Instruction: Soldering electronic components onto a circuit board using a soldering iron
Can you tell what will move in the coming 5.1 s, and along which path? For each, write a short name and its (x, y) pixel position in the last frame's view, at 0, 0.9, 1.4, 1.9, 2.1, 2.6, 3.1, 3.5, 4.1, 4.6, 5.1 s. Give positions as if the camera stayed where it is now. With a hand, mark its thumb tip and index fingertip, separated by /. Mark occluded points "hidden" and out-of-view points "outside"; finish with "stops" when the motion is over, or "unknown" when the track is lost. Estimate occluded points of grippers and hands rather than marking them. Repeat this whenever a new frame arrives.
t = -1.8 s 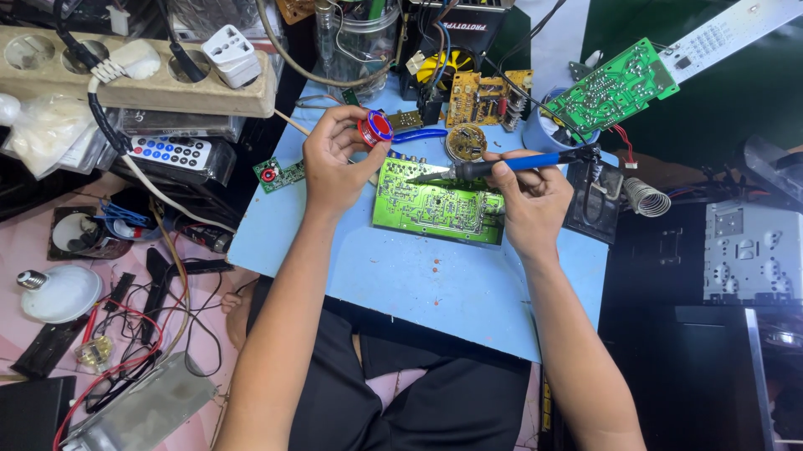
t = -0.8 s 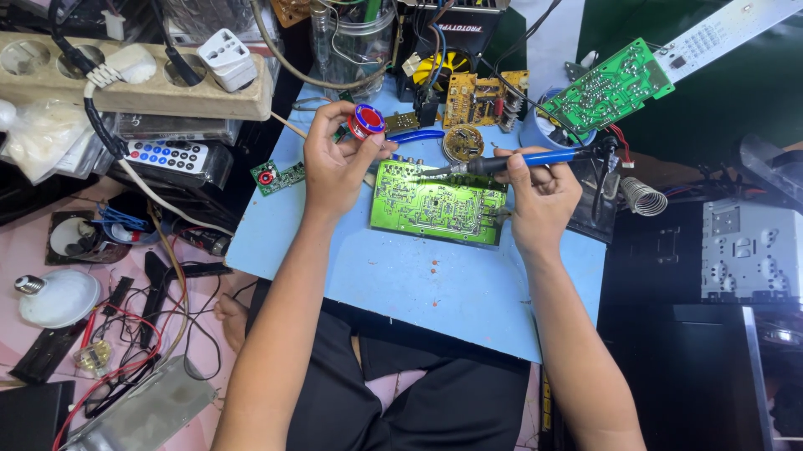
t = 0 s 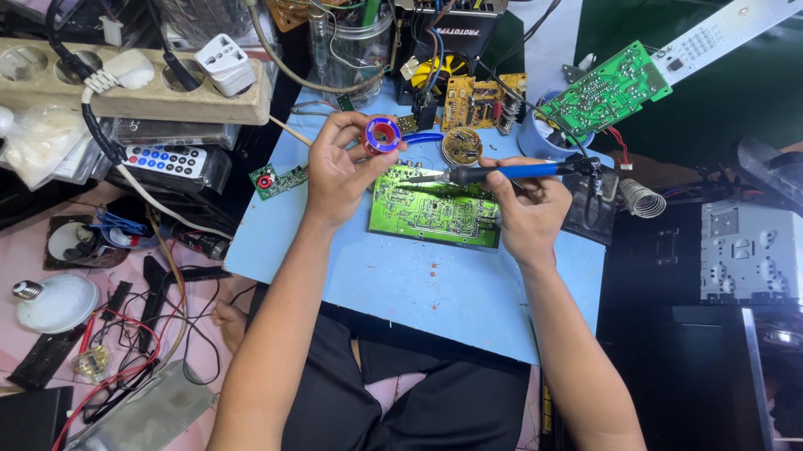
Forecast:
blue-handled soldering iron: (497, 173) (501, 165) (502, 164) (505, 161) (505, 161) (504, 154) (504, 153) (506, 158) (500, 156) (499, 161) (497, 164)
red and blue solder spool: (381, 135) (397, 153) (402, 156) (384, 145) (376, 137) (367, 129) (362, 128) (354, 132) (339, 125) (348, 117) (371, 129)
left hand: (397, 156)/(372, 123) (411, 175)/(391, 138) (414, 180)/(396, 142) (398, 166)/(379, 131) (390, 156)/(373, 124) (377, 146)/(363, 118) (367, 141)/(358, 116) (356, 132)/(354, 122) (341, 123)/(336, 117) (360, 126)/(340, 103) (386, 144)/(363, 116)
right hand: (490, 169)/(498, 163) (503, 163)/(514, 158) (505, 162)/(515, 157) (510, 160)/(521, 156) (512, 160)/(523, 156) (517, 159)/(531, 153) (515, 158)/(531, 151) (521, 159)/(532, 150) (514, 160)/(529, 148) (521, 154)/(529, 149) (519, 154)/(527, 152)

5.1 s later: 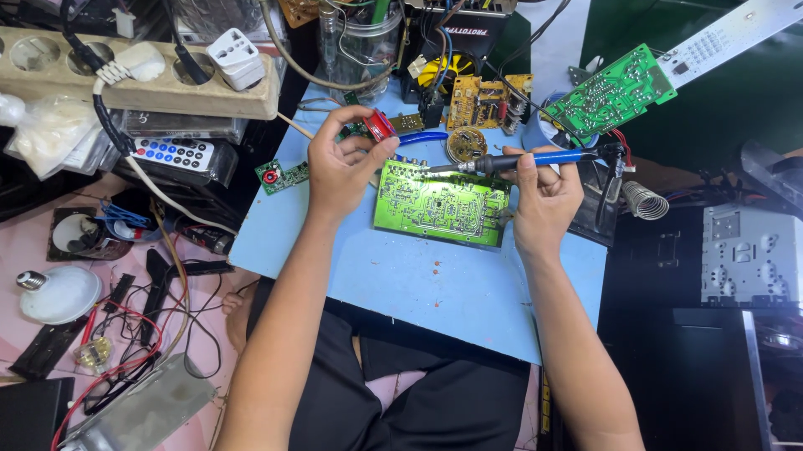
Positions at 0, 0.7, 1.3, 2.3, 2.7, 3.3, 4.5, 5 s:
blue-handled soldering iron: (503, 163) (500, 164) (492, 169) (487, 173) stops
right hand: (525, 154)/(533, 152) (502, 165)/(526, 146) (490, 170)/(513, 154) (482, 172)/(506, 165) stops

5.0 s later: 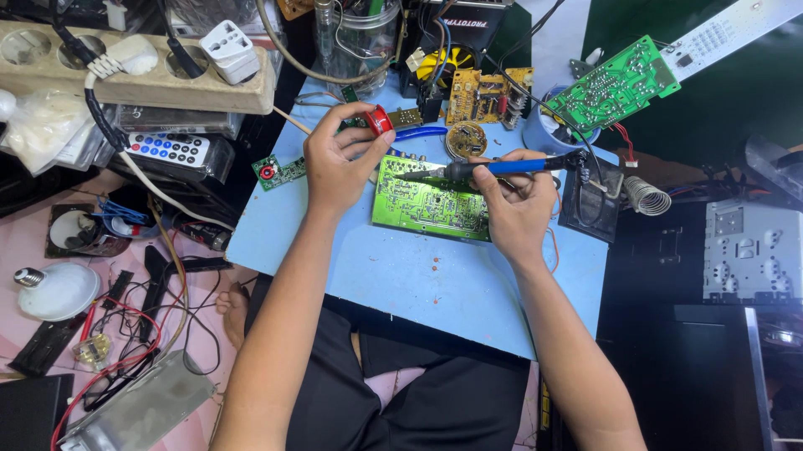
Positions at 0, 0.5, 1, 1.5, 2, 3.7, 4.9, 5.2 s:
right hand: (478, 169)/(502, 161) (478, 169)/(502, 161) (479, 169)/(504, 161) (479, 169)/(503, 161) (478, 171)/(504, 162) (474, 170)/(497, 161) (478, 170)/(503, 163) (496, 161)/(524, 152)

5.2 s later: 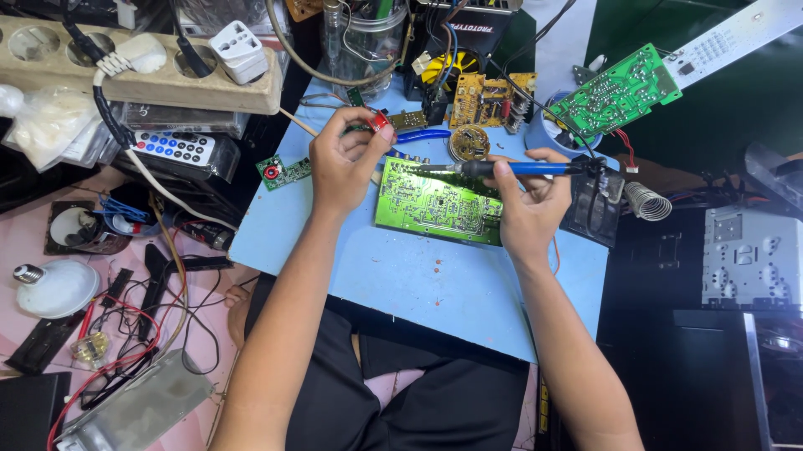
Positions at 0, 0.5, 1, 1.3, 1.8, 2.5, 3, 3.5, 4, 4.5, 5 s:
blue-handled soldering iron: (498, 168) (508, 165) (509, 165) (509, 165) (515, 165) (573, 190) (555, 176) (556, 172) (545, 178) (554, 179) (570, 148)
red and blue solder spool: (379, 123) (370, 112) (373, 116) (376, 116) (378, 115) (504, 153) (486, 156) (456, 144) (422, 127) (357, 150) (352, 149)
left hand: (391, 130)/(375, 116) (382, 123)/(355, 107) (388, 128)/(357, 108) (393, 129)/(364, 106) (395, 130)/(371, 100) (527, 164)/(483, 164) (515, 168)/(468, 162) (480, 160)/(440, 135) (437, 137)/(414, 115) (358, 153)/(351, 138) (351, 149)/(343, 140)
right hand: (501, 164)/(529, 155) (514, 160)/(544, 149) (513, 159)/(543, 149) (514, 159)/(544, 150) (513, 160)/(540, 157) (552, 173)/(558, 169) (526, 181)/(530, 177) (533, 179)/(526, 177) (527, 174)/(521, 175) (545, 167)/(543, 168) (574, 144)/(588, 140)

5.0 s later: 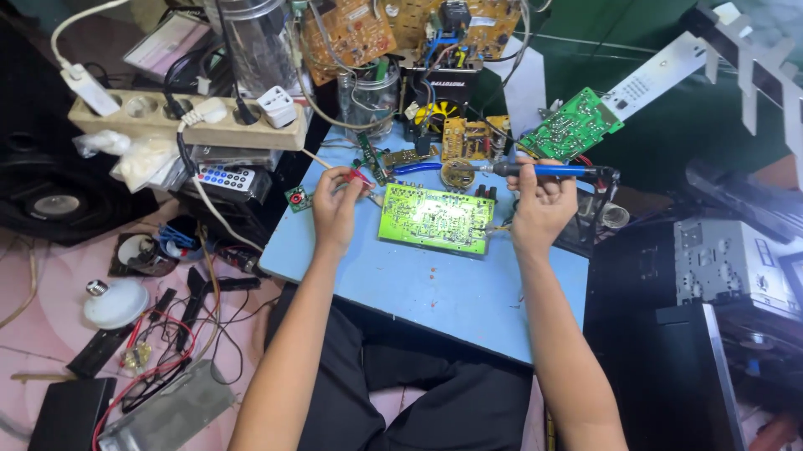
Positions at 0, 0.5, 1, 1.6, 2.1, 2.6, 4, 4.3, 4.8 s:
blue-handled soldering iron: (527, 169) (499, 176) (481, 174) (466, 144) (480, 175) (480, 190) (593, 109) (560, 92) (504, 158)
red and blue solder spool: (358, 179) (354, 176) (358, 173) (343, 170) (346, 172) (349, 173) stops
left hand: (357, 179)/(350, 173) (354, 173)/(350, 167) (375, 181)/(355, 165) (358, 173)/(335, 162) (360, 175)/(339, 164) (363, 174)/(341, 164) (356, 173)/(345, 168) (356, 173)/(349, 168) (359, 177)/(351, 172)
right hand: (528, 165)/(541, 162) (504, 167)/(508, 164) (485, 172)/(490, 162) (458, 145)/(465, 137) (475, 168)/(481, 160) (478, 186)/(487, 173) (579, 112)/(606, 87) (540, 108)/(554, 77) (497, 154)/(500, 148)

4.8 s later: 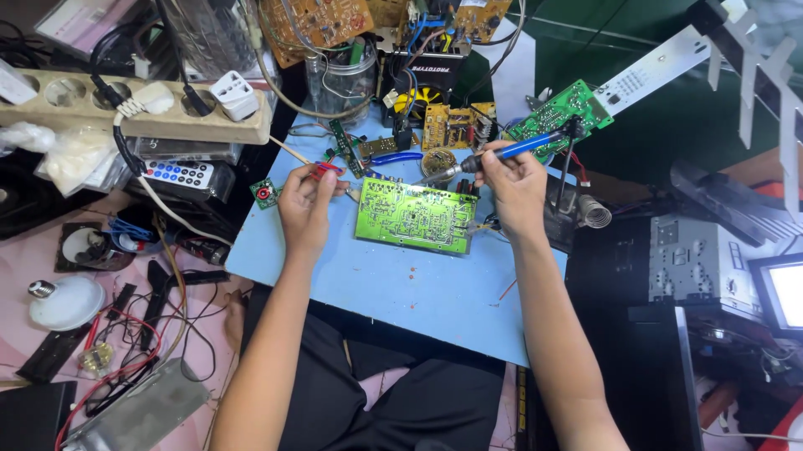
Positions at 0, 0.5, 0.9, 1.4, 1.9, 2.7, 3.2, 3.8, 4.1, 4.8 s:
blue-handled soldering iron: (491, 157) (490, 167) (474, 181) (476, 176) (475, 191) (455, 198) (444, 200) (432, 202) stops
red and blue solder spool: (325, 173) (326, 175) (332, 183) (329, 183) (343, 186) (325, 178) stops
left hand: (333, 174)/(324, 167) (343, 182)/(313, 165) (342, 189)/(325, 175) (338, 187)/(329, 178) (352, 191)/(334, 179) (337, 183)/(318, 171) stops
right hand: (483, 152)/(487, 144) (500, 160)/(491, 159) (483, 172)/(486, 168) (488, 169)/(492, 163) (500, 181)/(495, 177) (464, 192)/(485, 186) (450, 197)/(471, 192) (444, 199)/(467, 195) stops

